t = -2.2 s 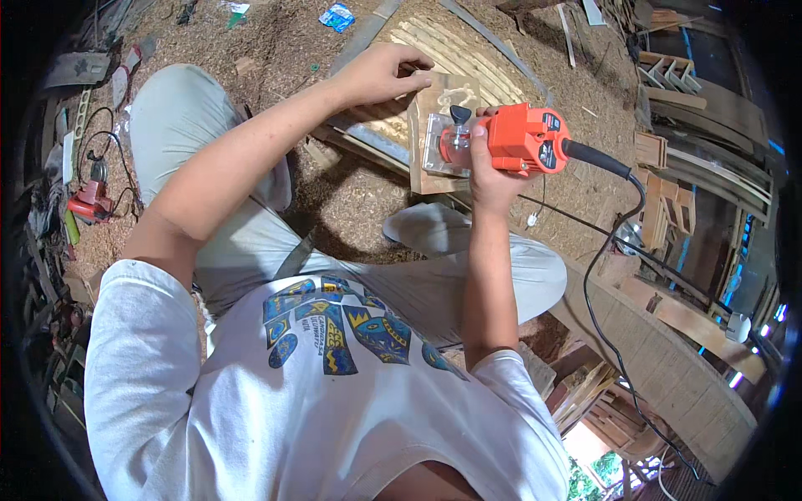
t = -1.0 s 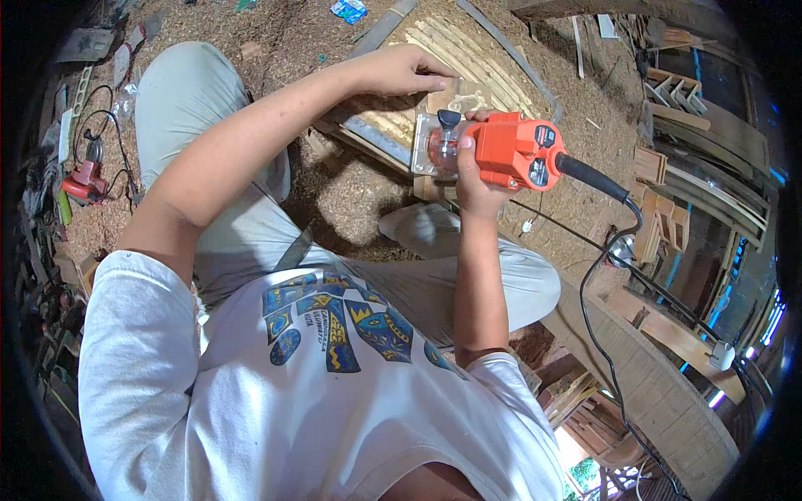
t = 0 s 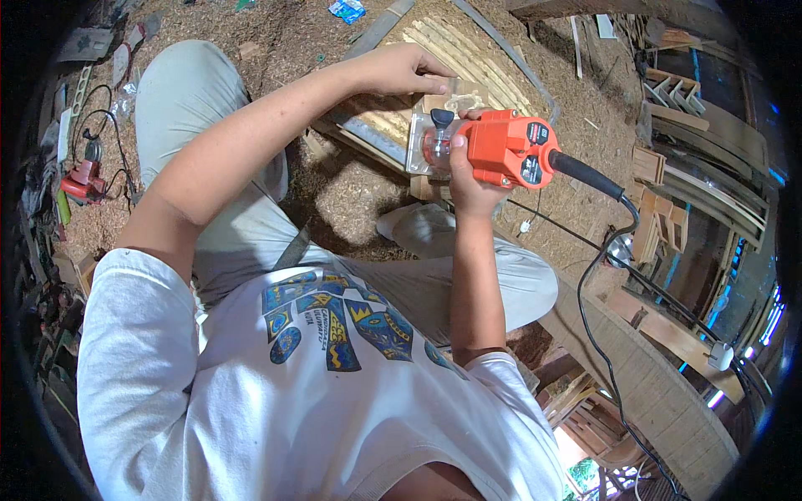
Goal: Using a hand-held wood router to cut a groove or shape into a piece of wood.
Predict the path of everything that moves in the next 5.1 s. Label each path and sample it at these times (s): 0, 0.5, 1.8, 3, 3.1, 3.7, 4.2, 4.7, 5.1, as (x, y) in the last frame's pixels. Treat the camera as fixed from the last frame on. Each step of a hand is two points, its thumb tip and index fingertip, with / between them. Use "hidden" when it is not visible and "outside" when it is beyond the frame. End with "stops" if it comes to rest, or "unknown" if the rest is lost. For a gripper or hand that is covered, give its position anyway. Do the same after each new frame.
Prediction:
orange hand-held wood router: (489, 148) (488, 148) (524, 156) (507, 150) (506, 148) (500, 145) (487, 145) (488, 147) (485, 155)
left hand: (448, 94)/(451, 79) (447, 94)/(451, 80) (447, 94)/(452, 75) (445, 78)/(443, 71) (442, 76)/(437, 71) (447, 86)/(446, 78) stops
right hand: (449, 139)/(478, 115) (448, 139)/(476, 118) (501, 144)/(530, 126) (474, 139)/(502, 121) (472, 138)/(501, 118) (467, 135)/(493, 116) (452, 142)/(476, 117) (450, 141)/(476, 117) (447, 149)/(468, 124)

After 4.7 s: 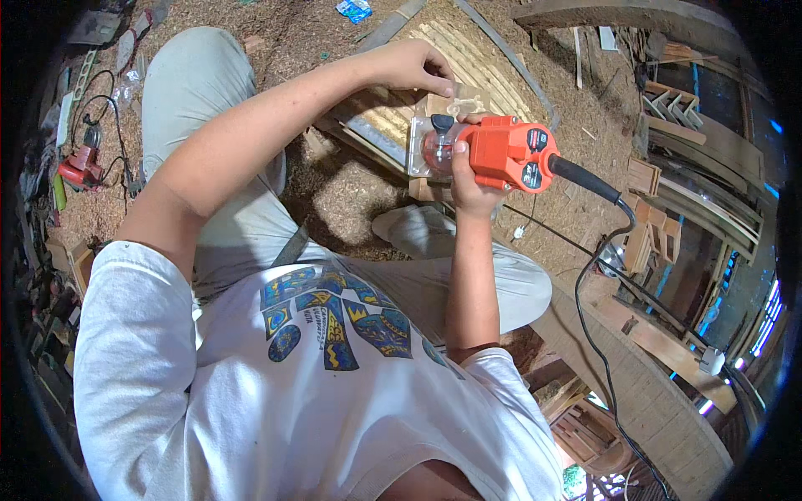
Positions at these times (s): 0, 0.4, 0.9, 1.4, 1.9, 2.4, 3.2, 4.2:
orange hand-held wood router: (489, 152) (486, 159) (481, 176) (479, 178) (539, 198) (589, 250) (626, 279) (611, 220)
wooden block with routed recess: (446, 142) (447, 140) (448, 132) (449, 135) (447, 138) (447, 146) (436, 141) (484, 83)
left hand: (451, 96)/(449, 86) (450, 95)/(447, 85) (450, 96)/(450, 88) (450, 97)/(449, 90) (444, 91)/(441, 82) (400, 157)/(456, 127) (389, 162)/(438, 134) (444, 86)/(514, 38)
right hand: (452, 144)/(478, 121) (449, 152)/(470, 127) (437, 168)/(463, 144) (433, 172)/(462, 148) (517, 180)/(544, 167) (588, 227)/(619, 235) (636, 264)/(656, 264) (625, 207)/(637, 210)

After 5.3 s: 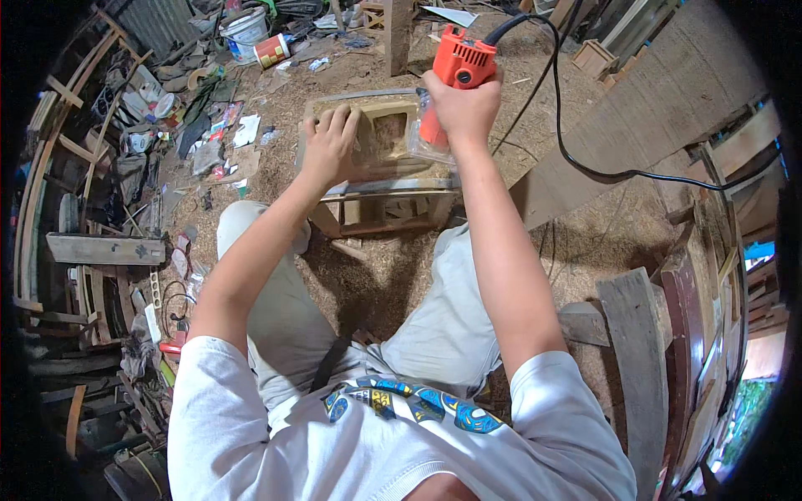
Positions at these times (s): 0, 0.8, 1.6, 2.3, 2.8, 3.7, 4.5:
orange hand-held wood router: (452, 88) (468, 84) (483, 88) (483, 86) (480, 88) (483, 89) (468, 83)
wooden block with routed recess: (366, 142) (385, 158) (391, 163) (391, 167) (380, 158) (369, 146) (376, 143)
left hand: (361, 165)/(360, 113) (367, 180)/(387, 136) (374, 176)/(386, 143) (372, 180)/(391, 154) (350, 158)/(372, 134) (357, 151)/(342, 130) (376, 172)/(350, 121)
right hand: (427, 72)/(469, 70) (447, 68)/(488, 65) (462, 70)/(502, 69) (461, 66)/(505, 66) (458, 66)/(501, 67) (462, 70)/(502, 67) (448, 64)/(480, 59)

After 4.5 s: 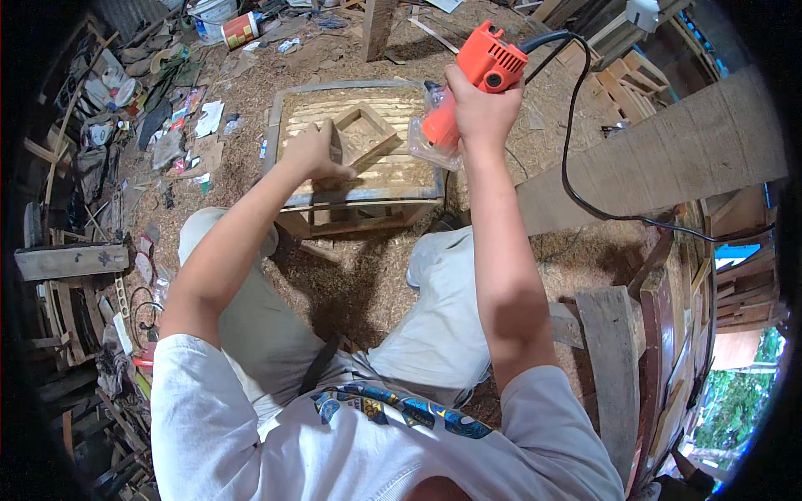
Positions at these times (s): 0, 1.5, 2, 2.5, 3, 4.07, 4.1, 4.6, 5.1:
orange hand-held wood router: (471, 90) (440, 64) (449, 69) (443, 70) (429, 68) (399, 106) (400, 107) (393, 115) (392, 118)
wooden block with routed recess: (353, 142) (376, 147) (367, 148) (356, 154) stops
left hand: (353, 175)/(325, 116) (358, 182)/(346, 117) (340, 165)/(341, 121) (316, 153)/(339, 116) (326, 189)/(322, 132) (351, 167)/(337, 134) (352, 166)/(337, 133) (357, 194)/(336, 130) (354, 191)/(340, 128)
right hand: (452, 66)/(487, 63) (413, 46)/(457, 31) (426, 57)/(466, 39) (410, 57)/(457, 37) (397, 59)/(440, 38) (374, 104)/(411, 79) (375, 105)/(412, 80) (372, 116)/(401, 92) (372, 120)/(394, 93)

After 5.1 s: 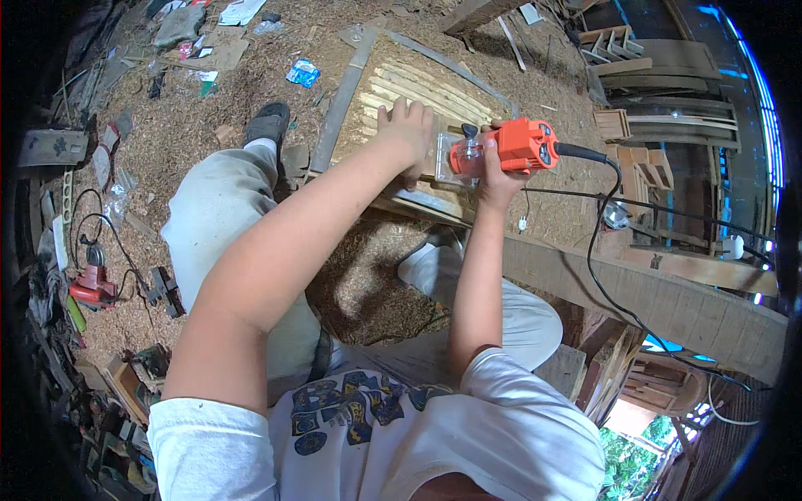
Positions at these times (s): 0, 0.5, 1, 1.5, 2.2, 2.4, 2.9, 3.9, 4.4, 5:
orange hand-held wood router: (503, 149) (500, 149) (495, 140) (496, 141) (494, 149) (493, 150) (493, 153) (613, 188) (622, 188) (618, 178)
wooden block with routed recess: (434, 153) (431, 157) (425, 143) (424, 147) (424, 145) (422, 145) (424, 144) (434, 136) (461, 104) (463, 117)
left hand: (411, 187)/(424, 110) (414, 196)/(422, 109) (419, 198)/(417, 107) (433, 145)/(419, 112) (422, 118)/(417, 94) (420, 118)/(411, 94) (422, 119)/(414, 102) (433, 165)/(449, 149) (461, 83)/(465, 74) (471, 123)/(467, 97)
right hand: (482, 137)/(516, 126) (475, 140)/(507, 129) (474, 135)/(508, 125) (478, 132)/(507, 120) (470, 136)/(499, 128) (469, 140)/(499, 131) (466, 142)/(504, 130) (614, 163)/(630, 170) (629, 167)/(640, 176) (624, 156)/(638, 168)

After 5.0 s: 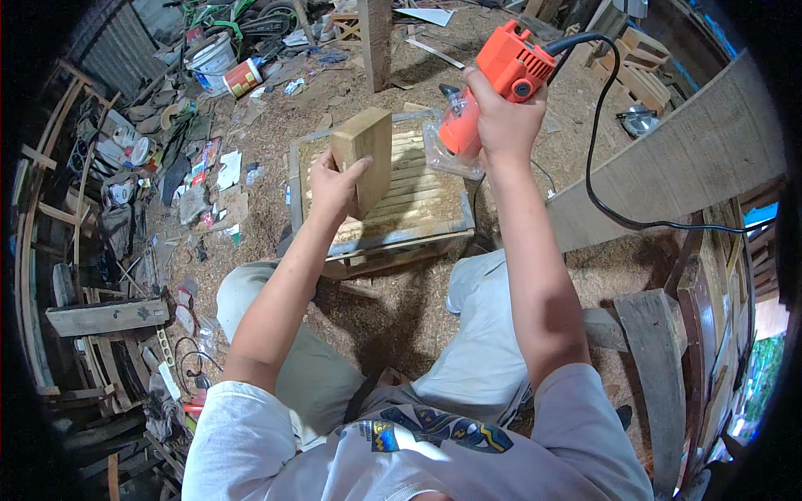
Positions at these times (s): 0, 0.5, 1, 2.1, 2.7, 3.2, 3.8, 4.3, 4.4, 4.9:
orange hand-held wood router: (494, 93) (490, 89) (503, 91) (499, 101) (487, 97) (462, 118) (449, 115) (443, 117) (446, 117) (473, 101)
wooden block with routed recess: (363, 162) (372, 137) (378, 177) (386, 196) (385, 193) (377, 199) (379, 203) (382, 199) (391, 198) (407, 188)
left hand: (369, 162)/(359, 146) (378, 164)/(362, 137) (386, 200)/(383, 177) (385, 233)/(395, 192) (368, 235)/(380, 201) (352, 229)/(352, 162) (349, 235)/(358, 169) (359, 233)/(360, 168) (372, 235)/(363, 170) (400, 223)/(374, 172)
right hand: (469, 72)/(507, 64) (465, 67)/(506, 60) (478, 69)/(517, 64) (473, 81)/(508, 71) (461, 78)/(492, 72) (432, 112)/(459, 90) (432, 111)/(438, 99) (422, 120)/(431, 103) (423, 119)/(438, 97) (459, 90)/(469, 80)

